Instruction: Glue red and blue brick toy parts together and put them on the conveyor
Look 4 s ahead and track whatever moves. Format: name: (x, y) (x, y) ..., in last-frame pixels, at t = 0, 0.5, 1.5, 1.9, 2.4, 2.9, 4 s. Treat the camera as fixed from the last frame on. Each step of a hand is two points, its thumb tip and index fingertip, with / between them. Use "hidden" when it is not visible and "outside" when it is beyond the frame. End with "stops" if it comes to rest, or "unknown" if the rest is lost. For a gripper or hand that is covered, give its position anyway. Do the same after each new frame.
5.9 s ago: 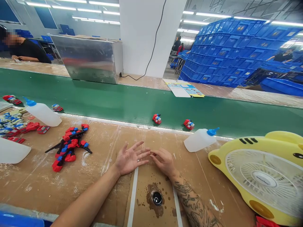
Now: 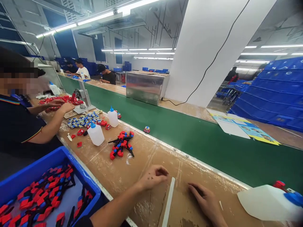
red and blue brick toy body: (147, 129) (147, 129) (180, 147) (239, 202) (260, 220) (253, 215) (212, 196)
red and blue brick part with black barrel: hidden (113, 152) (147, 183) (170, 203) outside outside (187, 178)
left hand: (166, 177)/(166, 174) (115, 151)/(112, 151) unknown
right hand: (190, 187)/(187, 186) (172, 157)/(170, 159) (177, 150)/(177, 147) (228, 195)/(221, 183) (245, 211)/(240, 198) (247, 214)/(243, 198) (212, 207)/(216, 194)

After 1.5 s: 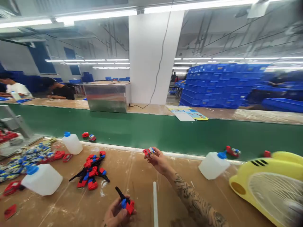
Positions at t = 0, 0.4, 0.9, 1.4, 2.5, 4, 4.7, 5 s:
red and blue brick toy body: (149, 152) (192, 177) (197, 180) (190, 176) (169, 179) (151, 142) (166, 142) (166, 142)
red and blue brick part with black barrel: (125, 203) (143, 211) outside (142, 224) (150, 171) (150, 138) (164, 138) (164, 138)
red and blue brick toy body: (92, 137) (92, 137) (92, 137) (92, 137) (92, 137) (92, 137) (126, 142) (129, 142)
right hand: (149, 155)/(148, 151) (193, 176)/(186, 168) (205, 183)/(200, 173) (206, 185)/(201, 173) (186, 195)/(186, 180) (179, 183)/(180, 176) (127, 144)/(128, 139) (125, 143)/(125, 142)

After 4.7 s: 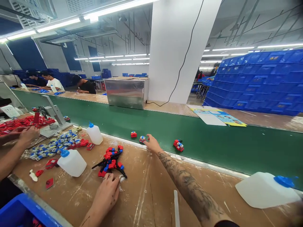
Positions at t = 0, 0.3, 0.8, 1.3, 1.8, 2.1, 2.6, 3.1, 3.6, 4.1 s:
red and blue brick toy body: (143, 139) (144, 139) (196, 197) (253, 222) (268, 224) (274, 225) (273, 225) (272, 225) (259, 218) (237, 208)
red and blue brick part with black barrel: hidden (115, 185) (121, 191) (154, 190) (155, 200) outside outside (178, 213) (183, 182) (183, 179)
left hand: (116, 187)/(120, 185) (113, 192)/(120, 183) (134, 201)/(133, 194) (162, 217)/(175, 203) (175, 221)/(177, 216) outside outside outside (219, 207)/(207, 189) (221, 204)/(212, 191)
right hand: (145, 143)/(146, 138) (143, 142)/(144, 140) (193, 192)/(190, 180) (245, 205)/(229, 194) (244, 214)/(230, 194) (248, 212)/(230, 192) (247, 213)/(232, 195) (252, 216)/(236, 198) (243, 216)/(230, 198) (215, 207)/(220, 196)

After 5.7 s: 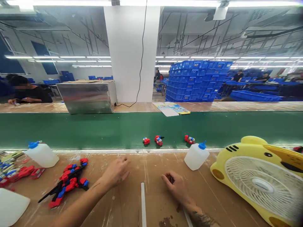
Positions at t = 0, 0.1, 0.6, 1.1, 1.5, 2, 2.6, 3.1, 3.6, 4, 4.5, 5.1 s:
red and blue brick toy body: (146, 141) (146, 141) (143, 146) (180, 177) (198, 177) (201, 180) (206, 180) (209, 183) (210, 182) (213, 185) (197, 184) (191, 179)
red and blue brick part with black barrel: (83, 183) (82, 184) (77, 190) (117, 184) (122, 189) (142, 184) (155, 195) outside outside outside (175, 177) (165, 151)
right hand: (162, 173)/(164, 178) (157, 162)/(154, 163) (147, 148)/(144, 143) (171, 177)/(170, 168) (182, 175)/(179, 166) (181, 177)/(175, 165) (183, 173)/(177, 166) (182, 178)/(176, 165) (182, 178)/(176, 166) (182, 183)/(176, 171) (176, 189)/(171, 173) (171, 185)/(169, 171)

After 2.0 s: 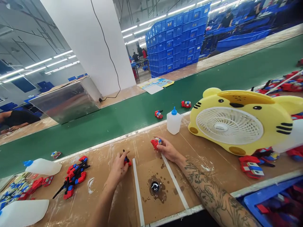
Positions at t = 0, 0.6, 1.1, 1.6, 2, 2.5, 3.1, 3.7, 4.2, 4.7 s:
red and blue brick toy body: (156, 143) (162, 142) (165, 143) (167, 142) (166, 143) (153, 147) (150, 144) (140, 123) (141, 127) (123, 133)
red and blue brick part with black barrel: (127, 161) (136, 165) (162, 188) (166, 183) (160, 180) (142, 147) (140, 128) (139, 118) (141, 121) (122, 130)
left hand: (126, 163)/(130, 152) (136, 167)/(139, 160) (148, 194)/(159, 192) (153, 192)/(164, 194) (150, 187)/(156, 181) (144, 151)/(141, 145) unknown
right hand: (157, 145)/(154, 137) (159, 142)/(156, 137) (158, 145)/(155, 137) (158, 145)/(155, 137) (158, 149)/(154, 141) (154, 155)/(151, 144) (153, 153)/(149, 144) (152, 148)/(153, 137) (152, 147)/(152, 143) (173, 126)/(185, 120)

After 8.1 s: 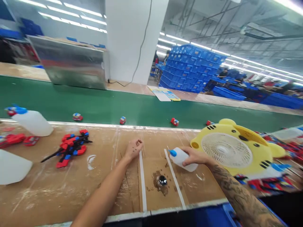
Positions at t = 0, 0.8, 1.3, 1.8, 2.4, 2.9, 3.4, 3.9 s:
white glue bottle with blue nozzle: (183, 159) (180, 131) stops
red and blue brick toy body: (123, 120) (123, 120) (123, 120) (142, 126) (169, 143) (165, 140) (161, 144) (157, 146)
red and blue brick part with black barrel: hidden hidden (63, 162) (106, 170) (165, 180) (165, 182) (159, 151) (160, 144)
left hand: (141, 144)/(142, 145) (89, 130)/(89, 130) (70, 162)/(65, 158) unknown
right hand: (182, 164)/(174, 153) (177, 140)/(178, 130) (144, 127)/(139, 122) (144, 127)/(146, 125) (180, 139)/(173, 137) (178, 141)/(172, 137) (176, 150)/(170, 141) (165, 152)/(164, 141)

